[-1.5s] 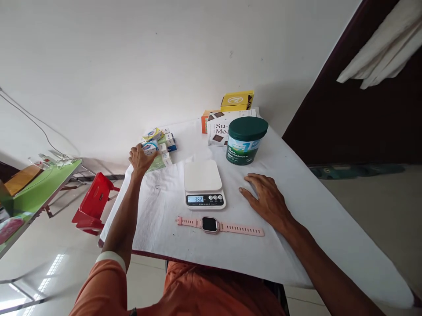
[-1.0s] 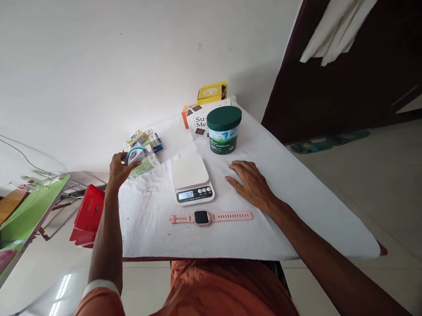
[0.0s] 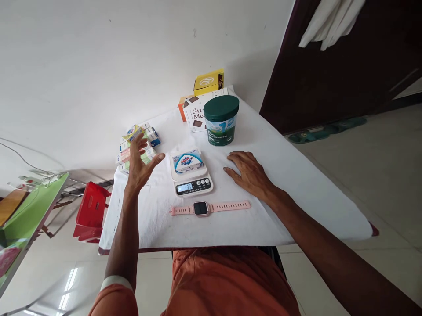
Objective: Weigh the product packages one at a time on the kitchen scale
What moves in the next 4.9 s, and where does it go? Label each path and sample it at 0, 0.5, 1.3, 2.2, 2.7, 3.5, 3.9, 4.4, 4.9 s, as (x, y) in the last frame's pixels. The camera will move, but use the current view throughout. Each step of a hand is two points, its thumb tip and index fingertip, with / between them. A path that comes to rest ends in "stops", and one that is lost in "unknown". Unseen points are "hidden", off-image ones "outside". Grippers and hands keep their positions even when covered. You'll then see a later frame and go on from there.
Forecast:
white and blue soap box: (188, 162) (189, 161) (206, 92) (204, 96) stops
green toothpaste box: (146, 157) (146, 157) (146, 157) (146, 157) (138, 164) (149, 162) (183, 161) (182, 163) (199, 150)
left hand: (162, 153)/(144, 132) (191, 171)/(187, 155) (207, 99)/(202, 90) (138, 151)/(126, 141) (145, 173)/(126, 161) (146, 172)/(142, 168) (176, 171)/(173, 165) (166, 167)/(158, 153) (191, 157)/(188, 150)
right hand: (226, 167)/(223, 159) (218, 176)/(219, 181) (214, 186)/(220, 189) (211, 185)/(219, 191) (211, 183)/(219, 191) (212, 182)/(218, 189) (212, 182)/(221, 188) (212, 182)/(220, 188) (212, 189)/(220, 190)

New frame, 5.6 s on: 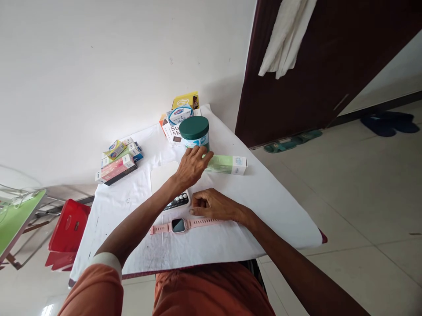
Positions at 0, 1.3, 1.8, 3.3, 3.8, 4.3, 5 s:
yellow soap box: (115, 148) (130, 153) (165, 179) (194, 118) (193, 122) stops
pink toothpaste box: (115, 168) (115, 168) (115, 168) (115, 168) (116, 168) (116, 170) (164, 176)
left hand: (205, 163)/(211, 157) (133, 163)/(124, 152) (166, 189)/(159, 168) (198, 128)/(186, 111) (124, 168)/(114, 161) (120, 181)/(111, 171) (164, 188)/(158, 175)
right hand: (189, 214)/(196, 214) (186, 206)/(195, 207) stops

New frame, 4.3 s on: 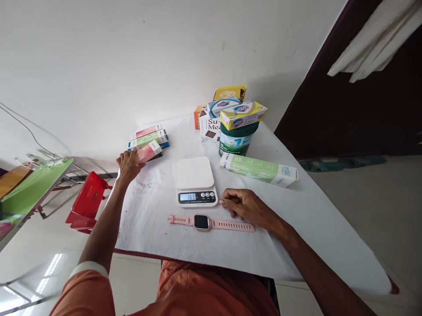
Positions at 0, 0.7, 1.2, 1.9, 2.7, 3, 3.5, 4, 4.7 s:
pink toothpaste box: (144, 153) (196, 169) (194, 171) (205, 165) (252, 159) (248, 162) stops
green toothpaste box: (147, 139) (147, 139) (147, 139) (147, 139) (147, 139) (147, 139) (151, 140) (150, 141) (156, 135)
left hand: (144, 165)/(138, 153) (192, 181)/(187, 166) (181, 167)/(170, 142) (196, 175)/(193, 163) (228, 163)/(227, 154) (201, 158)/(197, 147) (156, 145)/(148, 136) (151, 151)/(144, 141) (157, 147)/(151, 142)

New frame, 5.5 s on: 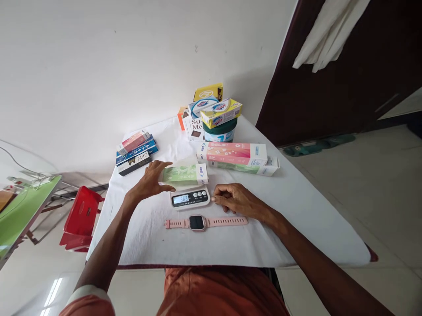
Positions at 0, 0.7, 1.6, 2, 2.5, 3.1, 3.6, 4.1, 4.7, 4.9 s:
green toothpaste box: (183, 174) (182, 174) (237, 145) (230, 149) stops
blue toothpaste box: (137, 154) (137, 154) (137, 154) (137, 154) (136, 155) (138, 156) (139, 156) (134, 157) (166, 169) (187, 179)
left hand: (174, 188)/(173, 166) (177, 185)/(174, 165) (220, 154)/(224, 135) (162, 162)/(153, 147) (127, 161)/(120, 161) (132, 167)/(122, 166) (131, 165)/(127, 165) (131, 168)/(128, 163) (156, 184)/(151, 169) (173, 191)/(172, 174)

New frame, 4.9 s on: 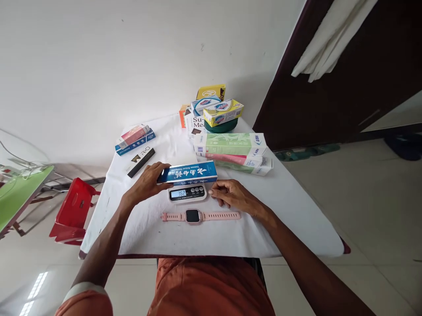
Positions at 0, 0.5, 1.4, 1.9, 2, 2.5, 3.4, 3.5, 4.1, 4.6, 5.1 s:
blue toothpaste box: (186, 173) (180, 172) (186, 170) (234, 131) (233, 131) (225, 135) stops
black and white R&O box: (140, 161) (140, 161) (140, 161) (140, 161) (140, 161) (140, 161) (173, 170) (181, 171) (179, 169) (175, 172) (179, 172)
left hand: (171, 184)/(172, 168) (166, 176)/(160, 154) (172, 181)/(171, 162) (215, 141)/(212, 123) (214, 139)/(211, 119) (163, 151)/(156, 138) (166, 180)/(163, 169) (174, 178)/(172, 168) (147, 168)/(147, 166) (149, 170)/(153, 169) (148, 170)/(152, 168)
right hand: (207, 194)/(214, 198) (207, 196)/(220, 203) (208, 195)/(218, 200) (209, 193)/(219, 200) (209, 194)/(220, 200) (208, 195)/(219, 201) (207, 194)/(216, 200) (207, 193)/(217, 200) (208, 193)/(216, 200) (175, 187)/(170, 178) (179, 180)/(174, 173)

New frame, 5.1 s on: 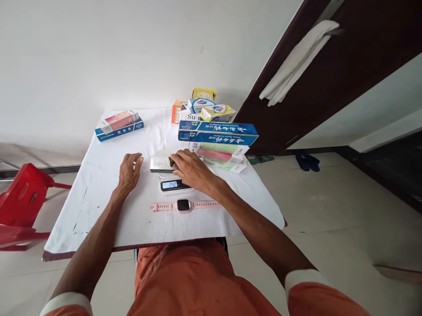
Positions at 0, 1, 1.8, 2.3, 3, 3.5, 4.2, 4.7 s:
black and white R&O box: (172, 163) (227, 176) stops
pink toothpaste box: (118, 120) (120, 121) (133, 135) (177, 163) (176, 161) (188, 164) (235, 169) (235, 169)
left hand: (141, 158)/(143, 157) (123, 130)/(112, 117) (127, 148)/(117, 135) (169, 170)/(167, 158) (161, 163)/(154, 146) (185, 172)/(186, 156) (216, 162)/(216, 150) (125, 137)/(115, 125)
right hand: (175, 170)/(170, 163) (215, 185)/(221, 194) (208, 191)/(217, 200) (210, 188)/(218, 197) (209, 186)/(217, 196) (225, 189)/(231, 201) (243, 200)/(250, 213) (216, 195)/(224, 205)

